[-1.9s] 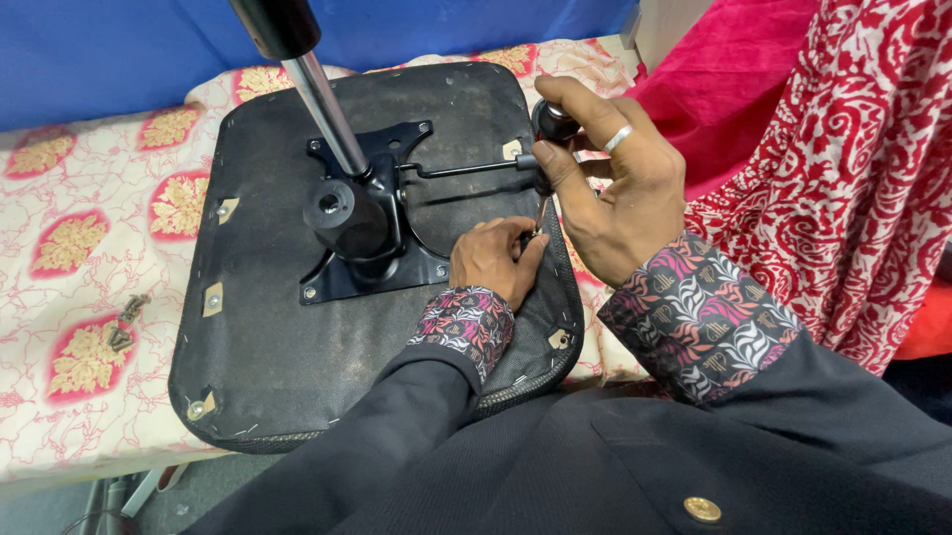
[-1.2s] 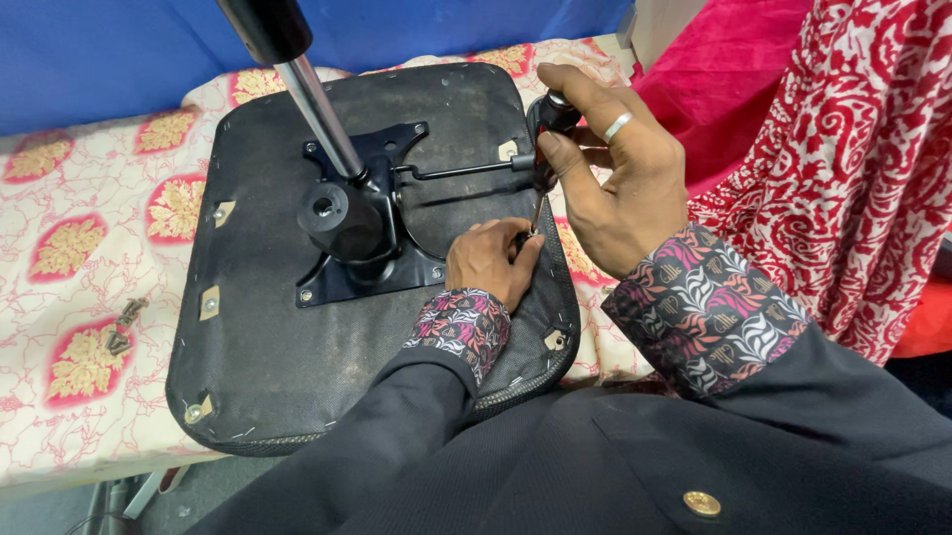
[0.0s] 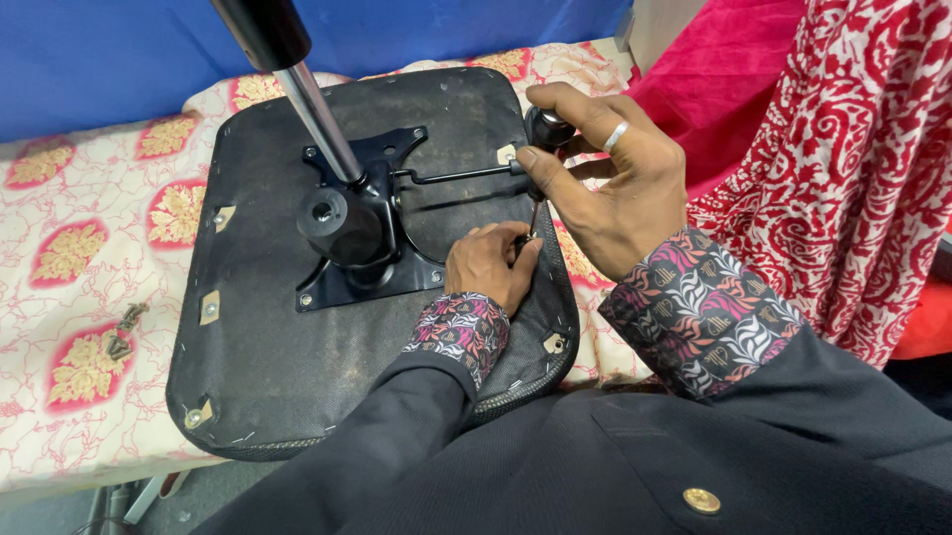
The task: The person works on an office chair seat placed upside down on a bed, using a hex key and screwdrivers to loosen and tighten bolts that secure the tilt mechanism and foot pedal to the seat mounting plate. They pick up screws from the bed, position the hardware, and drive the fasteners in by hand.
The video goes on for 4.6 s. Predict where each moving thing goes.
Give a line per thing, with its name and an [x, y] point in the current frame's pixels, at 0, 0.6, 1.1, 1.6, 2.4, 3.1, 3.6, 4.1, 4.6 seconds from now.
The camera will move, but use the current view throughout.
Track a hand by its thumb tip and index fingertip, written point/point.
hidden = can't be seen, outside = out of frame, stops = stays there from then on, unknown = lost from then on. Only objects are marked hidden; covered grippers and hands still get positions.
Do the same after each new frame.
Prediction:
black and red screwdriver: [544, 160] [556, 161] [551, 163] [550, 160] [543, 161] [551, 161] [559, 158] [563, 154] [551, 161]
right hand: [531, 159]/[537, 94] [553, 141]/[561, 79] [539, 147]/[548, 84] [543, 144]/[548, 74] [528, 152]/[535, 87] [547, 145]/[554, 73] [549, 143]/[568, 78] [548, 149]/[575, 75] [541, 151]/[552, 82]

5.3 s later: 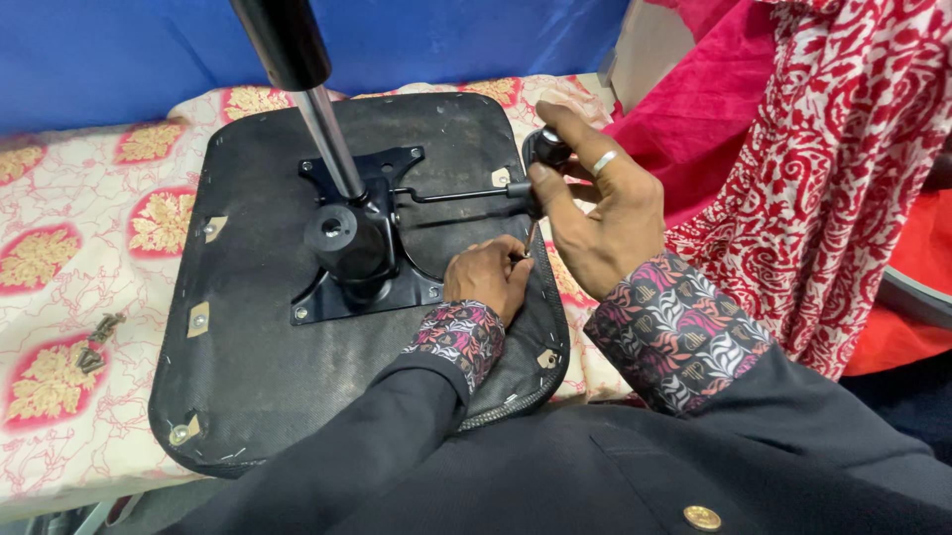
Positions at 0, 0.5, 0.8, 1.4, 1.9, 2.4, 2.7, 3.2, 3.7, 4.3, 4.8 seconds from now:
black and red screwdriver: [543, 181] [516, 180] [523, 178] [525, 176] [538, 169] [556, 177] [554, 183] [550, 174] [536, 182] [544, 172] [542, 169]
right hand: [538, 177]/[544, 114] [501, 190]/[494, 128] [507, 187]/[499, 127] [508, 168]/[504, 105] [512, 186]/[529, 106] [548, 181]/[562, 105] [547, 168]/[561, 108] [542, 162]/[550, 101] [516, 174]/[521, 123] [532, 156]/[536, 103] [537, 156]/[535, 101]

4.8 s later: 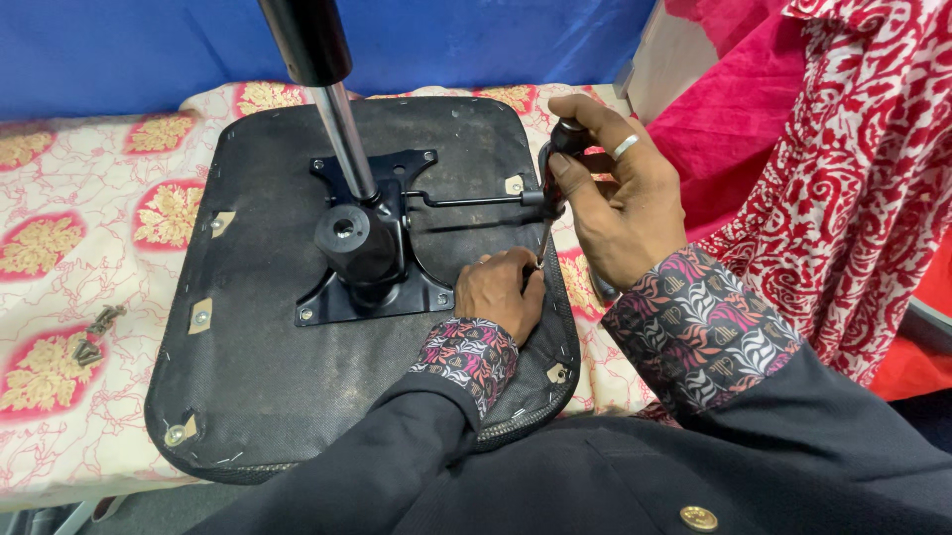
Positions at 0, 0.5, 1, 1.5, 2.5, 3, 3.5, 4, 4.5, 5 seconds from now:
black and red screwdriver: [559, 178] [566, 193] [564, 199] [565, 204] [567, 197] [550, 201] [552, 192] [545, 209] stops
small metal bolt: [538, 266] [537, 271] [538, 270] [537, 271] [539, 269] [540, 272] [539, 273] [527, 284] stops
left hand: [540, 274]/[529, 264] [539, 278]/[530, 268] [541, 277]/[532, 267] [540, 278]/[531, 269] [542, 276]/[532, 268] [541, 278]/[535, 271] [538, 280]/[531, 269] [528, 293]/[520, 280] stops
right hand: [555, 165]/[555, 109] [556, 190]/[569, 128] [554, 192]/[568, 132] [551, 196]/[571, 142] [549, 183]/[565, 134] [534, 189]/[532, 143] [534, 182]/[536, 122] [529, 213]/[522, 153] [528, 225]/[521, 173] [545, 205]/[537, 151]

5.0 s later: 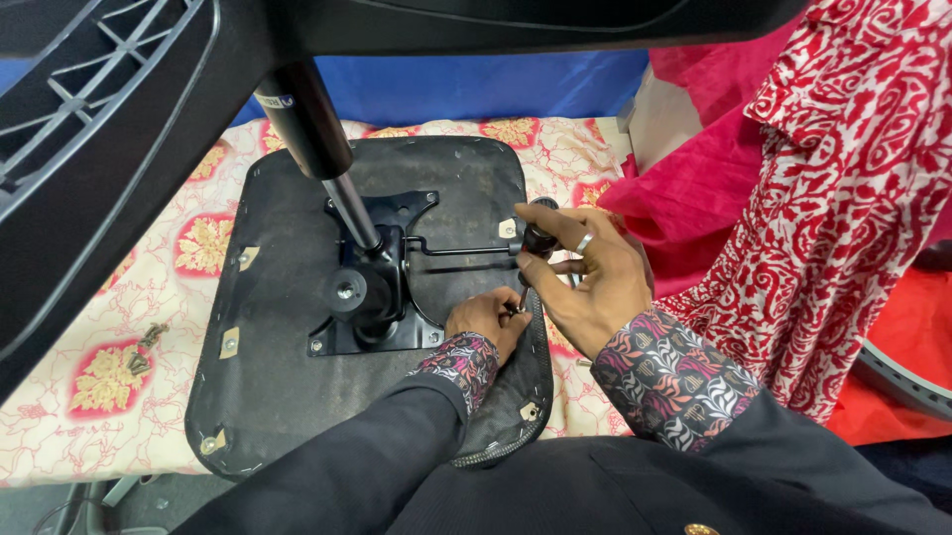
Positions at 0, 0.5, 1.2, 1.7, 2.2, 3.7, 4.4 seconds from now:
black and red screwdriver: [533, 260] [539, 254] [532, 257] [534, 257] [531, 233] [525, 244] [547, 241]
small metal bolt: [521, 309] [520, 308] [520, 305] [523, 305] [525, 299] [530, 292] [529, 290]
left hand: [528, 317]/[517, 309] [529, 318]/[516, 307] [526, 313]/[520, 303] [527, 314]/[520, 303] [529, 305]/[518, 294] [533, 299]/[522, 293] [533, 298]/[525, 291]
right hand: [527, 261]/[523, 211] [538, 246]/[536, 200] [522, 254]/[521, 207] [515, 254]/[517, 210] [517, 236]/[524, 172] [515, 241]/[512, 191] [549, 228]/[554, 172]

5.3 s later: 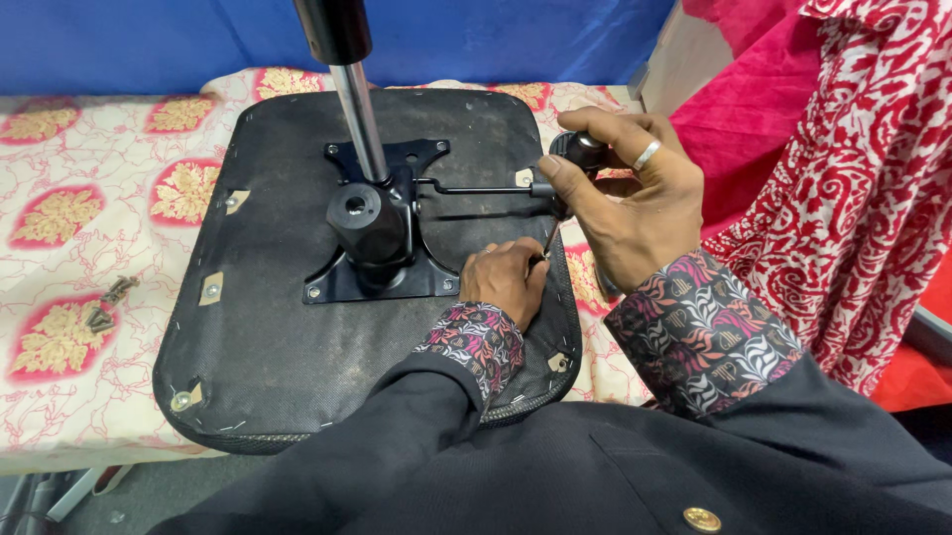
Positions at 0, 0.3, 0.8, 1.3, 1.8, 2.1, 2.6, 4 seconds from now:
right hand: [550, 169]/[564, 123] [567, 162]/[576, 100] [568, 162]/[586, 102] [576, 162]/[595, 100] [574, 164]/[586, 94] [558, 169]/[577, 110] [540, 183]/[560, 112] [544, 173]/[553, 112]

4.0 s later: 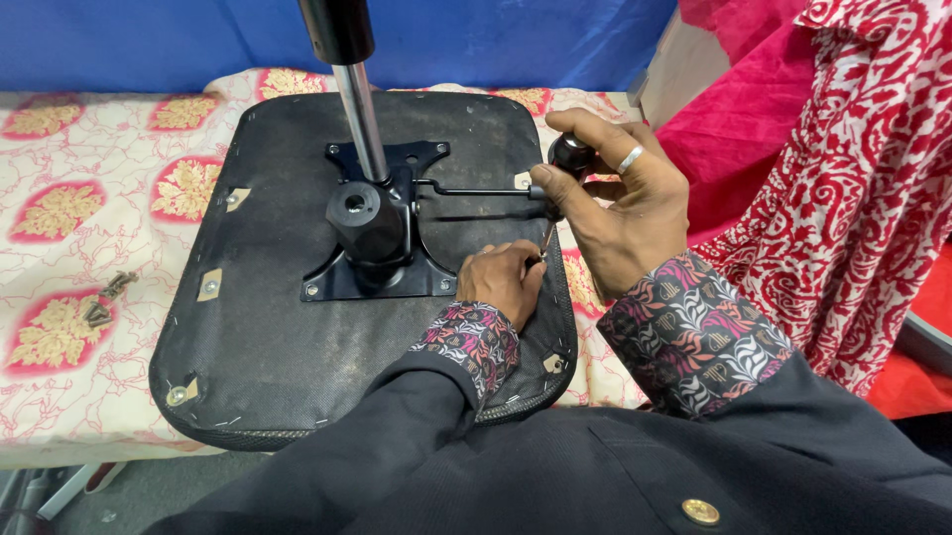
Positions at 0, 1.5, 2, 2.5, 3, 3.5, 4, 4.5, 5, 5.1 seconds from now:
black and red screwdriver: [561, 187] [618, 230] [579, 292] [548, 320] [540, 327] stops
right hand: [542, 176]/[552, 116] [627, 197]/[655, 153] [606, 252]/[622, 229] [559, 283]/[574, 284] [548, 286]/[559, 287] stops

